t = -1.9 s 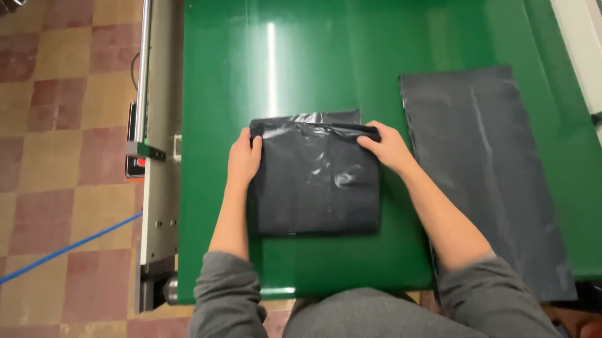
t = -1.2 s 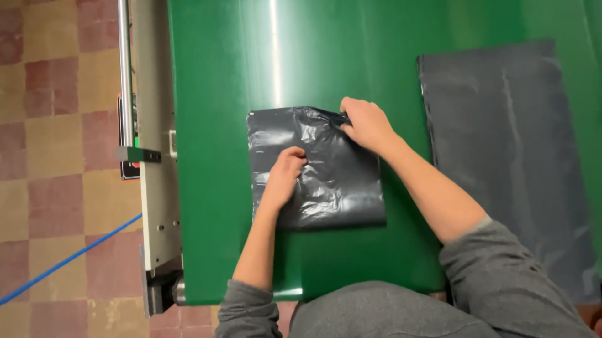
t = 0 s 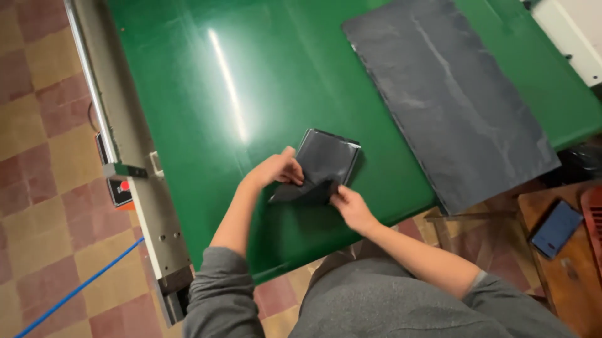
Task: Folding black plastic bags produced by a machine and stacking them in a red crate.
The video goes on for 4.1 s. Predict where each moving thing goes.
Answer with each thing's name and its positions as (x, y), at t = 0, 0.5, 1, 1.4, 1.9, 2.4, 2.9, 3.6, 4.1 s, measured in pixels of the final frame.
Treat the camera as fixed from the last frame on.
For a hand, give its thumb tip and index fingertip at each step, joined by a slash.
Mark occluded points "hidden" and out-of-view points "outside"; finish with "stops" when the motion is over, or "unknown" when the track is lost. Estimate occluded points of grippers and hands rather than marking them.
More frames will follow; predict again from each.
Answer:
black plastic bag: (447, 99) (447, 99) (429, 101) (423, 112) (396, 123) (401, 113) (407, 124) (409, 116) (426, 126)
left hand: (296, 162)/(300, 176) (304, 163)/(286, 159) (462, 198)/(471, 184) (424, 128)/(417, 137) (359, 66)/(349, 69) (402, 95)/(406, 94) (395, 114)/(374, 105) (402, 157)/(396, 155) (429, 118)/(422, 136)
right hand: (332, 199)/(323, 190) (377, 200)/(373, 189) (521, 189)/(510, 148) (541, 104)/(538, 94) (429, 41)/(430, 31) (439, 44)/(440, 34) (482, 114)/(479, 99) (435, 147)/(426, 121) (444, 154)/(437, 150)

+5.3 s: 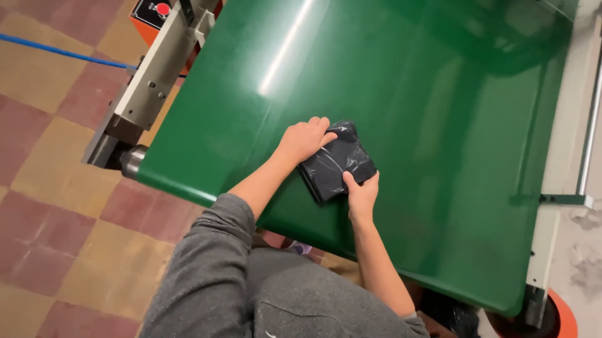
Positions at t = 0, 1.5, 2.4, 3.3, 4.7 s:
black plastic bag: (332, 167) outside hidden hidden hidden
black plastic bag: (339, 161) outside hidden hidden hidden
black plastic bag: hidden hidden (460, 77) (312, 93) (333, 105)
left hand: (336, 137)/(321, 127) outside (410, 315)/(423, 303) (270, 195)/(276, 172) (327, 77)/(320, 67)
right hand: (344, 174)/(362, 161) outside (435, 324)/(447, 313) (320, 194)/(315, 181) (366, 94)/(374, 85)

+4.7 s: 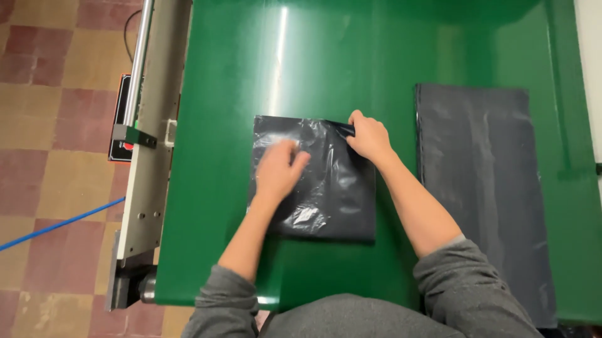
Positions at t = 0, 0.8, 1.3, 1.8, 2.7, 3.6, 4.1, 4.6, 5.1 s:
black plastic bag: (315, 178) (305, 226) (328, 227) stops
black plastic bag: (483, 192) (483, 192) (483, 192) (483, 192) (444, 227) (415, 212) (423, 233) (435, 231) (443, 229)
left hand: (300, 152)/(290, 143) (260, 249)/(257, 235) (305, 210)/(306, 222) (320, 210)/(301, 209) (452, 261)/(444, 255) (459, 231)/(457, 208) (366, 225)/(399, 220) (425, 290)/(418, 275) (460, 223)/(448, 243)
right hand: (350, 141)/(355, 129) (339, 251)/(335, 240) (338, 248)/(333, 238) (362, 259)/(360, 250) (556, 280)/(549, 267) (447, 158)/(446, 145) (512, 246)/(514, 242) (493, 277)/(489, 259) (469, 266)/(464, 260)

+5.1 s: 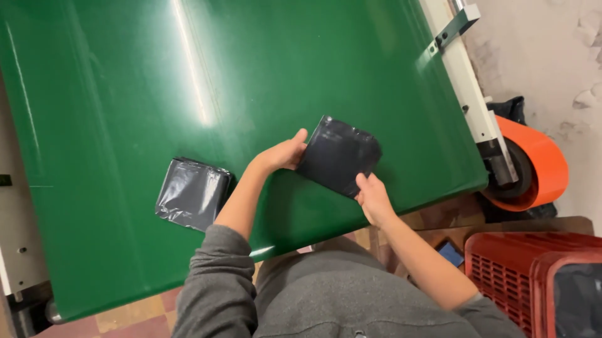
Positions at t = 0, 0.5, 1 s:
black plastic bag: (194, 194) (194, 194) (210, 190)
black plastic bag: (339, 157) (345, 165) (208, 186)
left hand: (314, 144)/(318, 167) (321, 166)/(309, 163) (187, 174)/(171, 169)
right hand: (355, 182)/(351, 177) (359, 169)/(361, 160) (222, 196)/(234, 177)

